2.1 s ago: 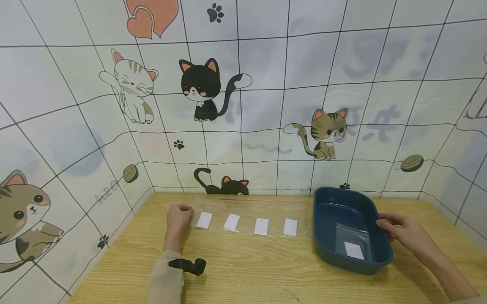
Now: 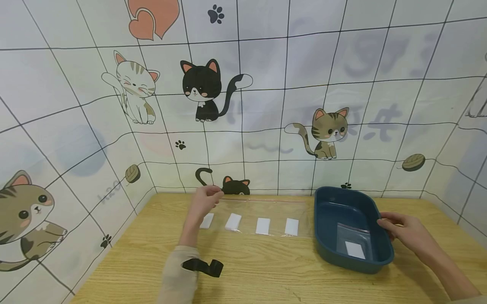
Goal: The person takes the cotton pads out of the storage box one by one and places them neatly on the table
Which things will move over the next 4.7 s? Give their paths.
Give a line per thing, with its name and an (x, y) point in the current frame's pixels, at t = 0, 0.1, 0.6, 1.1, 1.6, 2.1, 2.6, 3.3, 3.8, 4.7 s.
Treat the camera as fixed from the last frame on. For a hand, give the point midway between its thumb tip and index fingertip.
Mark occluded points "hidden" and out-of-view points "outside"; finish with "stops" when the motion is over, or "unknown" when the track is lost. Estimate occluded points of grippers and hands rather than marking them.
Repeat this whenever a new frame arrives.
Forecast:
left hand: (225, 193) (228, 192) (244, 192) (261, 191) (277, 192) (293, 197) (310, 200) (329, 206) (342, 215) unknown

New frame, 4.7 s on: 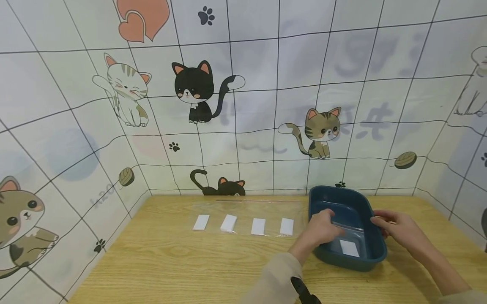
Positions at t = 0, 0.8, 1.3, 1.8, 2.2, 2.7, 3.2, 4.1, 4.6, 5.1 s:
clear zip bag with white cotton pad: (348, 242) hidden hidden (352, 239) (352, 237) (348, 231) (344, 224) (331, 224) (321, 221) (312, 221)

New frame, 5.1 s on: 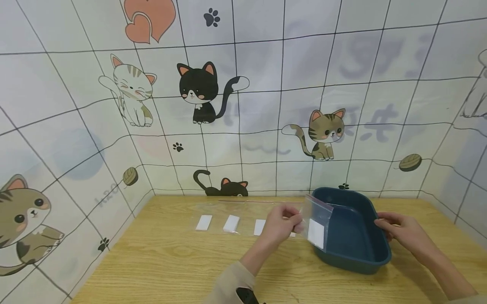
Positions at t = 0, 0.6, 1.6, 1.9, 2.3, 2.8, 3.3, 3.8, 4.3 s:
clear zip bag with white cotton pad: (315, 223) (301, 225) (287, 231) (283, 236) (280, 243) (277, 248) (274, 253) (272, 257) (273, 259)
left hand: (305, 217) (290, 219) (276, 227) (273, 232) (271, 239) (267, 242) (265, 249) (262, 255) (261, 256)

